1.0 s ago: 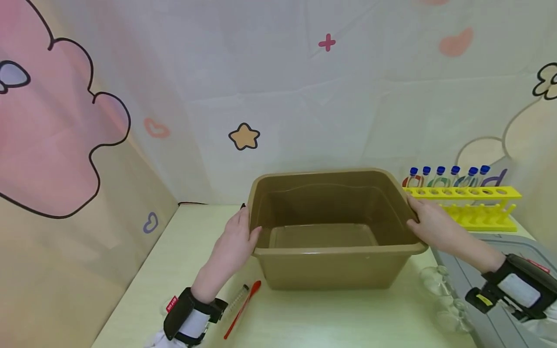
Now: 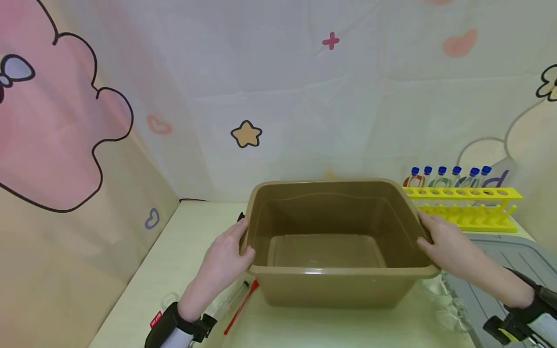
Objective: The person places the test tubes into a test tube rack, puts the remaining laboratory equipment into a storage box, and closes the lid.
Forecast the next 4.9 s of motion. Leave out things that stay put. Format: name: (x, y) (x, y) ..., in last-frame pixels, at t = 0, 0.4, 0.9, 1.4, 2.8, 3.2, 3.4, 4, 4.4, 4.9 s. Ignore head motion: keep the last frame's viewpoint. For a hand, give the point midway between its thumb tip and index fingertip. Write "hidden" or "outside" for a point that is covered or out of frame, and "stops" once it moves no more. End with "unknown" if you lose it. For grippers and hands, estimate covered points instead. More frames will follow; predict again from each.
small clear glass bottle: (201, 302) (201, 302) (201, 302) (201, 302) (201, 302) (201, 302) (200, 301) (202, 296) (194, 267) (204, 220)
left hand: (255, 228) (258, 214) (256, 211) (258, 211) (211, 273) (209, 289) (209, 291) (209, 284) (202, 256) (210, 211)
right hand: (409, 218) (409, 205) (400, 202) stops

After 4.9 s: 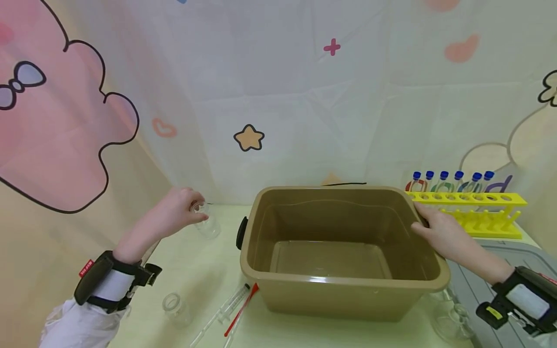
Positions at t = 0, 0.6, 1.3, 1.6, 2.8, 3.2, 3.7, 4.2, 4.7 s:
small clear glass bottle: (206, 221) (258, 203) (299, 215) (301, 224) (293, 240) stops
left hand: (212, 213) (264, 192) (305, 203) (308, 211) (299, 228) (297, 230) (297, 228) (308, 209) (291, 187)

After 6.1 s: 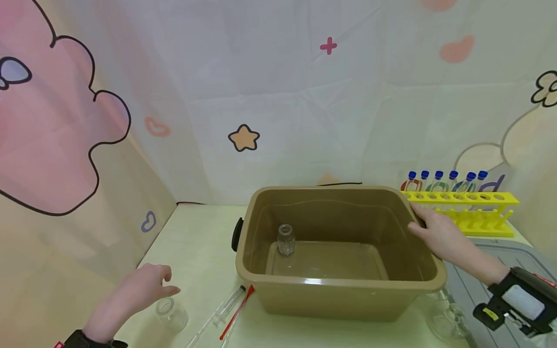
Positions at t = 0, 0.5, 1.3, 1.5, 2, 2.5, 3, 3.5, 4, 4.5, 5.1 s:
small clear glass bottle: (171, 314) (174, 314) (175, 314) (177, 311) (181, 268) (198, 228) (234, 201) (278, 200) (310, 219) (312, 231) (310, 242)
left hand: (185, 280) (185, 294) (184, 298) (184, 294) (192, 253) (209, 212) (239, 186) (286, 190) (316, 205) (320, 221) (319, 232)

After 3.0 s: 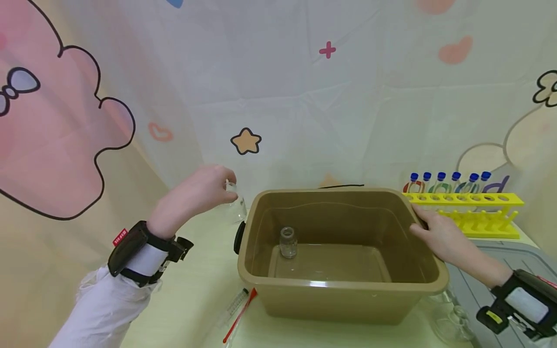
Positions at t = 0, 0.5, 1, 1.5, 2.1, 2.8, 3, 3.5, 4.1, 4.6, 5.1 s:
small clear glass bottle: (235, 204) (279, 203) (311, 222) (313, 234) (312, 244) stops
left hand: (241, 189) (287, 192) (318, 207) (322, 223) (321, 234) (315, 232) (315, 232) (315, 232) (320, 217) (302, 199) (244, 192)

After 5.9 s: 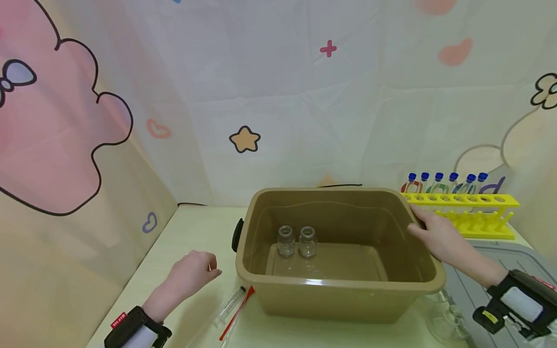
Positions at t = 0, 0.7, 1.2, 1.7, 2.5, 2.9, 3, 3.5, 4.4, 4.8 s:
clear plastic dropper pipette: (230, 333) (230, 333) (230, 333) (234, 323) (206, 272) (206, 236) (211, 226) (253, 193) (333, 198) (344, 220)
left hand: (225, 267) (237, 294) (240, 315) (236, 316) (213, 271) (212, 241) (215, 231) (257, 196) (329, 202) (344, 223)

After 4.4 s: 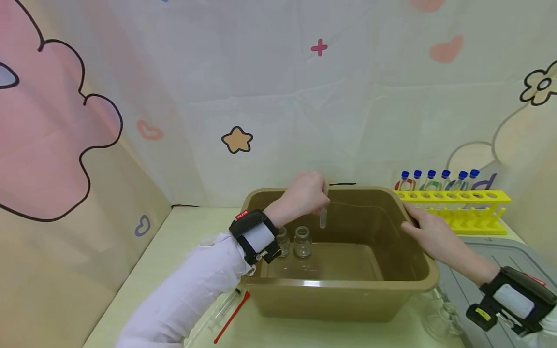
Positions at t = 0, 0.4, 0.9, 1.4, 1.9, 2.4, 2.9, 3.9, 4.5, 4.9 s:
clear plastic dropper pipette: (325, 197) (337, 219) (331, 248) (325, 260) (323, 268) hidden hidden (327, 265) stops
left hand: (322, 201) (338, 223) (336, 251) (331, 264) (327, 269) unknown

